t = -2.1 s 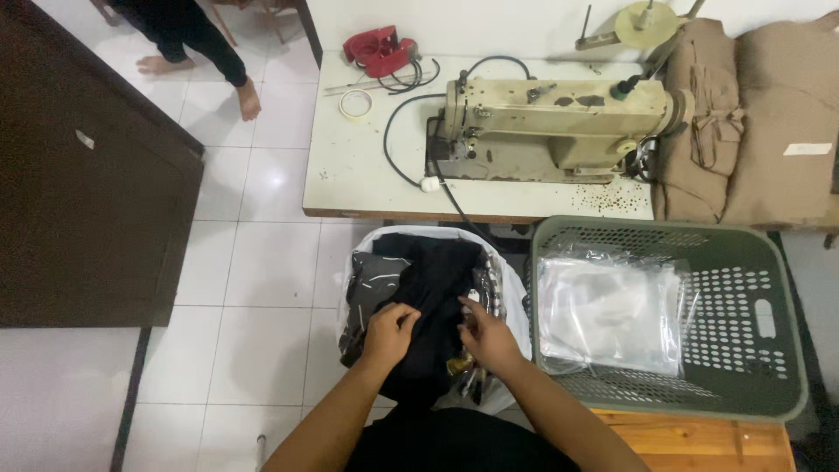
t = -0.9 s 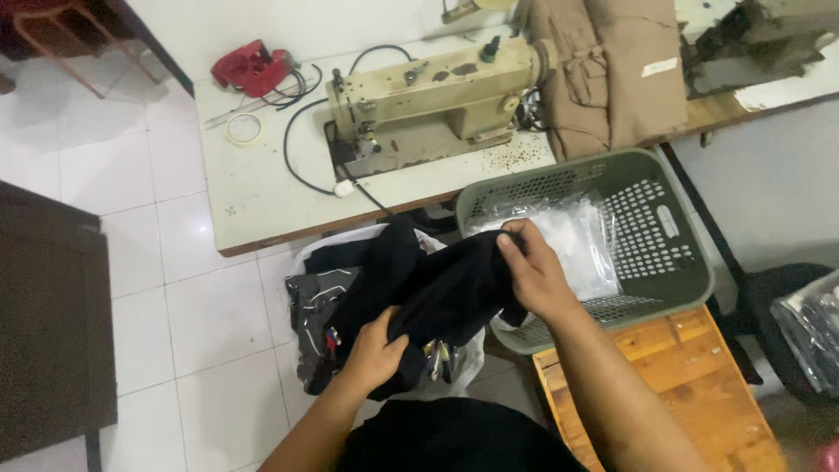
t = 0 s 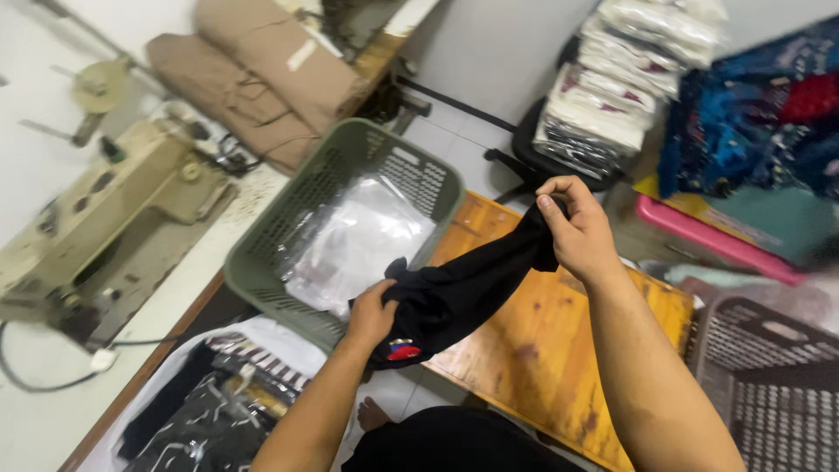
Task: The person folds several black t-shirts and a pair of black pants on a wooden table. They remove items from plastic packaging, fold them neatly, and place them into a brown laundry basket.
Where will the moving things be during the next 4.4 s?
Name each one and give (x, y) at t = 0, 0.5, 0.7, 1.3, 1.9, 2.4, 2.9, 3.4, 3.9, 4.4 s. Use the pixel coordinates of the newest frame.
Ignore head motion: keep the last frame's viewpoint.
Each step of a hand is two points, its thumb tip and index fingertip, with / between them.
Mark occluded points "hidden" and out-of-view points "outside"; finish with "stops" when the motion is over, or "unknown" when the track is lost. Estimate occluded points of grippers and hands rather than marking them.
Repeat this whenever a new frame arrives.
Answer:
black printed t-shirt: (452, 299) (532, 272) (565, 282) (586, 299) (571, 278) (554, 279) (585, 286) (560, 293) (564, 293) (584, 288)
left hand: (395, 302)/(396, 281) (500, 242)/(508, 234) (535, 231)/(545, 226) (568, 293)/(552, 262) (560, 249)/(572, 257) (512, 234)/(517, 230) (571, 272)/(585, 278) (540, 242)/(542, 252) (557, 265)/(546, 261) (563, 252)/(557, 249)
right hand: (544, 197)/(543, 191) (616, 269)/(640, 248) (572, 321)/(578, 309) (601, 308)/(600, 302) (554, 317)/(583, 268) (606, 296)/(604, 288) (632, 313)/(626, 317) (632, 272)/(620, 278) (616, 278)/(626, 280) (644, 253)/(635, 267)

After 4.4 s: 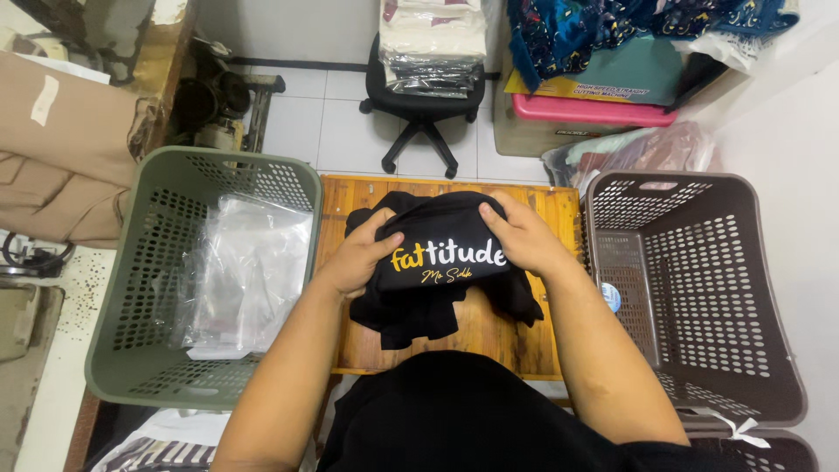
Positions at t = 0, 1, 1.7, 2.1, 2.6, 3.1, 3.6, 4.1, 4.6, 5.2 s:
black printed t-shirt: (439, 262) (434, 265) (438, 250) (440, 253) (440, 248) (439, 260) (446, 252) (453, 237) (438, 248) (449, 238)
left hand: (405, 233)/(398, 233) (428, 262)/(423, 221) (375, 209)/(360, 181) (425, 333)/(437, 301) (427, 254)/(438, 237) (442, 208)/(449, 195) (459, 248)/(442, 222) (368, 262)/(375, 255) (403, 221)/(426, 230) (422, 275)/(401, 261)
right hand: (482, 203)/(482, 218) (472, 209)/(478, 186) (510, 211)/(508, 208) (522, 215)/(524, 217) (499, 274)/(482, 232) (471, 256)/(485, 208) (471, 215)/(469, 193) (554, 160)/(559, 146) (476, 221)/(489, 189) (499, 254)/(517, 241)

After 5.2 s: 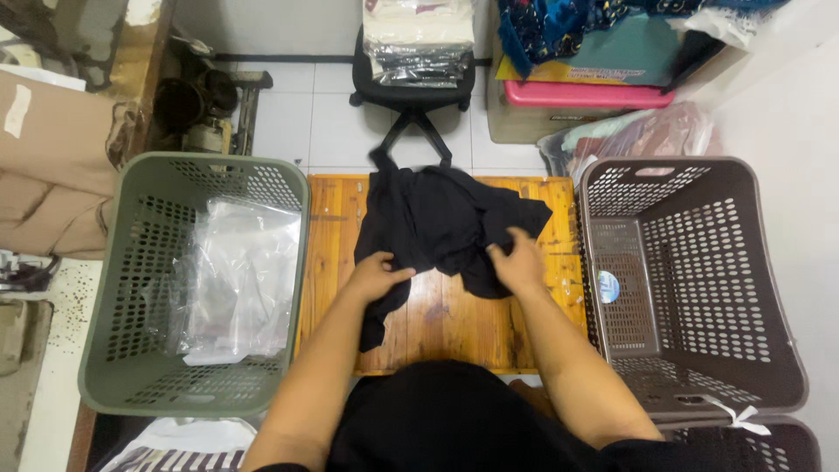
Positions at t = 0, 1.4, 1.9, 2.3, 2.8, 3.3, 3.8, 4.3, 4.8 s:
black printed t-shirt: (439, 233) (439, 277) (450, 278) (449, 280) (451, 276) (450, 282) (464, 289) (448, 278) (433, 266)
left hand: (412, 272)/(392, 258) (395, 295)/(377, 287) (378, 250)/(360, 242) (390, 224)/(387, 217) (401, 228)/(397, 205) (413, 208)/(410, 209) (434, 275)/(432, 267) (391, 233)/(387, 230) (421, 336)/(425, 297)
right hand: (491, 248)/(509, 233) (475, 259)/(490, 227) (496, 248)/(510, 249) (511, 234)/(516, 239) (513, 221)/(534, 197) (456, 221)/(455, 238) (480, 199)/(474, 214) (508, 199)/(525, 193) (472, 325)/(472, 312)

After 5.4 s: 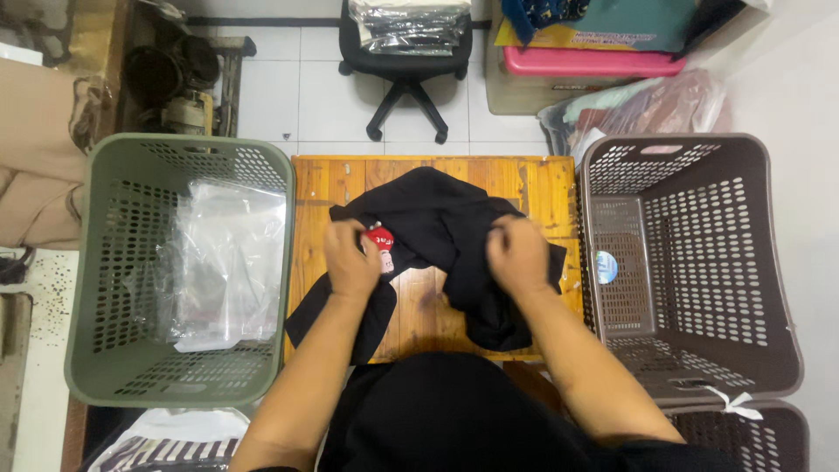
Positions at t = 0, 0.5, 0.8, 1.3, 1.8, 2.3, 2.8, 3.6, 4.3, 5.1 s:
left hand: (362, 239)/(363, 229) (346, 256)/(349, 249) (349, 259)/(347, 244) (390, 276)/(394, 272) (388, 209)/(390, 202) (374, 240)/(377, 208) (370, 228)/(377, 223) (352, 235)/(382, 228) (449, 265)/(442, 247) (402, 237)/(424, 250)
right hand: (495, 230)/(494, 224) (546, 243)/(540, 238) (559, 224)/(558, 214) (530, 273)/(527, 265) (481, 260)/(477, 246) (524, 218)/(522, 205) (464, 273)/(489, 225) (501, 232)/(496, 229) (470, 206)/(454, 200) (489, 240)/(478, 244)

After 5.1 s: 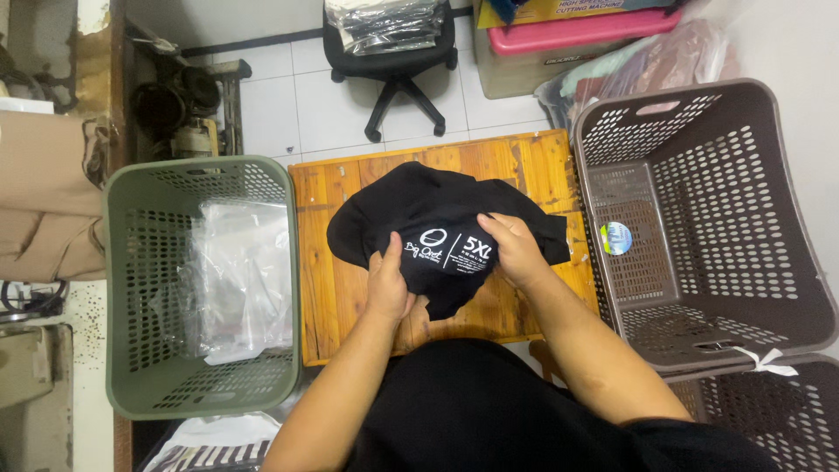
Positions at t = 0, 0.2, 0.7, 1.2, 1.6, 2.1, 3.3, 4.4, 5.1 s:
black printed t-shirt: (439, 233) (439, 233) (445, 227) (446, 222) (455, 222) (477, 226) (500, 245) (502, 236) (547, 227)
left hand: (391, 228)/(414, 239) (382, 229)/(410, 243) (422, 242)/(387, 223) (449, 271)/(419, 218) (423, 269)/(416, 256) (474, 243)/(445, 232) (467, 207)/(476, 206) (439, 202)/(450, 198) (512, 220)/(487, 201)
right hand: (483, 222)/(472, 227) (476, 210)/(463, 218) (489, 181)/(470, 186) (504, 181)/(529, 136) (499, 243)/(526, 248) (501, 238)/(533, 212) (510, 238)/(517, 230) (556, 206)/(565, 220) (555, 234)/(558, 217)

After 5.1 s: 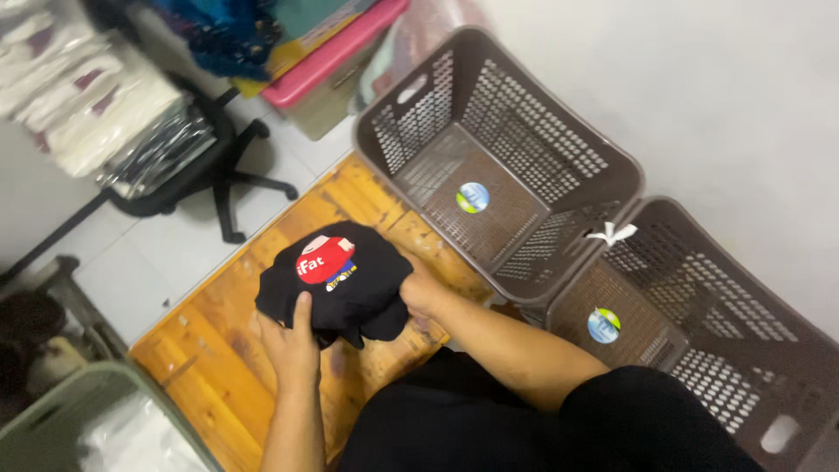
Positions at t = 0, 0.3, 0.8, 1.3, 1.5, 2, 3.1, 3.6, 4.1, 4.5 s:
black printed t-shirt: (334, 282) (383, 220) (454, 199) (458, 161) (435, 173) (444, 193) stops
left hand: (306, 293)/(278, 290) (353, 225)/(372, 212) (380, 298)/(361, 288) (356, 379)/(336, 360) (339, 386)/(333, 367) (335, 422)/(319, 407) outside outside outside outside/(280, 462)
right hand: (374, 262)/(371, 243) (405, 238)/(428, 174) (469, 195)/(476, 172) (443, 192)/(462, 169) (439, 196)/(441, 189) (336, 295)/(323, 283) outside outside outside (242, 369)/(241, 381)

